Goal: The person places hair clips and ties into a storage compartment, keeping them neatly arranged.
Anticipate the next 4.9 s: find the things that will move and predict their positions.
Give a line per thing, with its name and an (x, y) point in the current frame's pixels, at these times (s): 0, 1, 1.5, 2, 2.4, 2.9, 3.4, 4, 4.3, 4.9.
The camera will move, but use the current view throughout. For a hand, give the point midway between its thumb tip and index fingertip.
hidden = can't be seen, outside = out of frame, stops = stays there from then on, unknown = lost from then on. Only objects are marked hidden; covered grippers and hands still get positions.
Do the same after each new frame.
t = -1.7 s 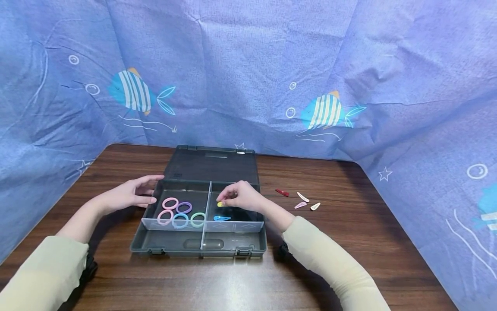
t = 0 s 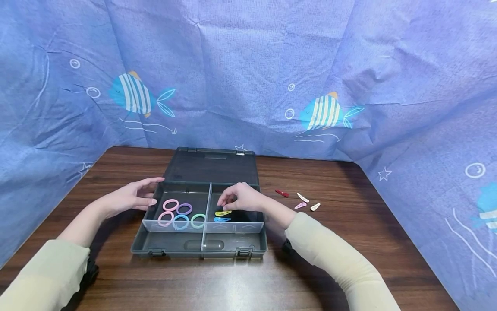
pink hair clip: (301, 206) (301, 206) (301, 206) (301, 206) (299, 205) (298, 204) (297, 205) (292, 201) (286, 195) (262, 190)
right hand: (221, 209) (271, 200) (293, 200) (300, 202) (300, 207) (298, 206) (297, 207) (293, 202) (287, 196) (263, 190)

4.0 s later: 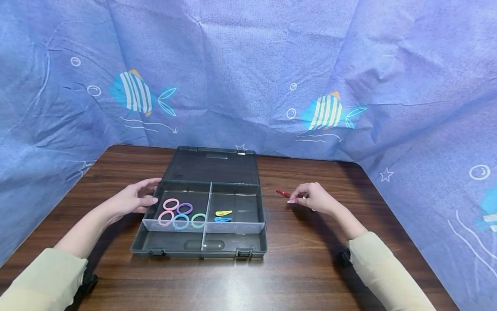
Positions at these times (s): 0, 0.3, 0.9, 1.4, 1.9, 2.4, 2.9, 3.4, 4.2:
pink hair clip: (293, 201) (287, 195) (263, 190) (240, 197) (225, 205) stops
right hand: (294, 202) (288, 196) (264, 191) (239, 197) (224, 205) (221, 207) (221, 208) (222, 206) (245, 196)

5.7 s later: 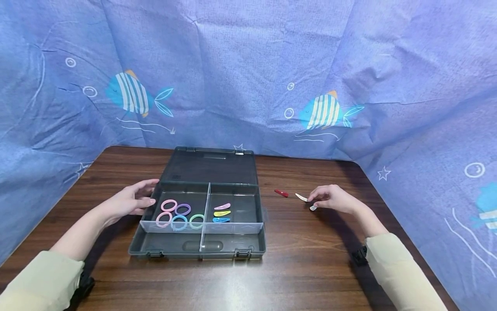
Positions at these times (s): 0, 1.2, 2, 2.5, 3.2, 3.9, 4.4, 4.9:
cream hair clip: (314, 207) (313, 208) (310, 206) (308, 199) (295, 185) (267, 186) (247, 198) (243, 209)
right hand: (313, 205) (311, 210) (311, 209) (308, 202) (296, 186) (267, 187) (246, 199) (240, 211)

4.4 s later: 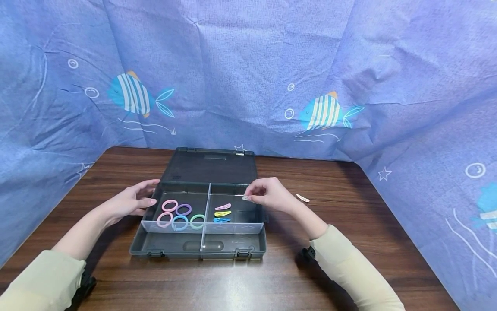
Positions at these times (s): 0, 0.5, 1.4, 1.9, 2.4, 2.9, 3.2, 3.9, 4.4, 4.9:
cream hair clip: (247, 198) (243, 209) (243, 219) stops
right hand: (246, 199) (240, 211) (240, 220) (240, 217) (252, 206) (271, 197) (277, 194) stops

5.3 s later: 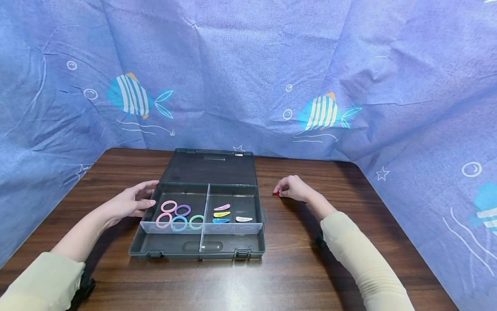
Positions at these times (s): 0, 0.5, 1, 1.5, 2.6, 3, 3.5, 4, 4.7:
red hair clip: (276, 194) (273, 189) (271, 186) (259, 185) (241, 208) (242, 212) stops
right hand: (278, 194) (274, 193) (272, 188) (260, 188) (239, 209) (240, 212) (240, 212) (239, 210) (257, 200)

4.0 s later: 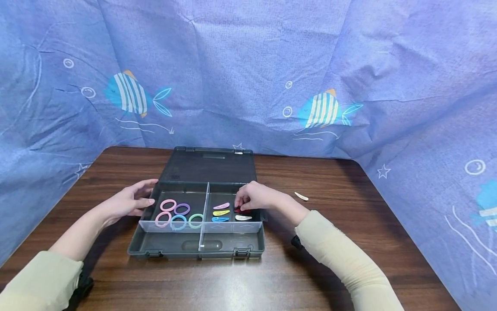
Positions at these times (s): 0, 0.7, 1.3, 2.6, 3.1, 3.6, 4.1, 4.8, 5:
cream hair clip: (301, 197) (301, 197) (301, 197) (298, 196) (299, 196) (300, 196) (295, 191) (269, 185) (261, 186)
right hand: (238, 209) (256, 199) (285, 192) (299, 196) (299, 197) (298, 197) (293, 191) (268, 186) (259, 187)

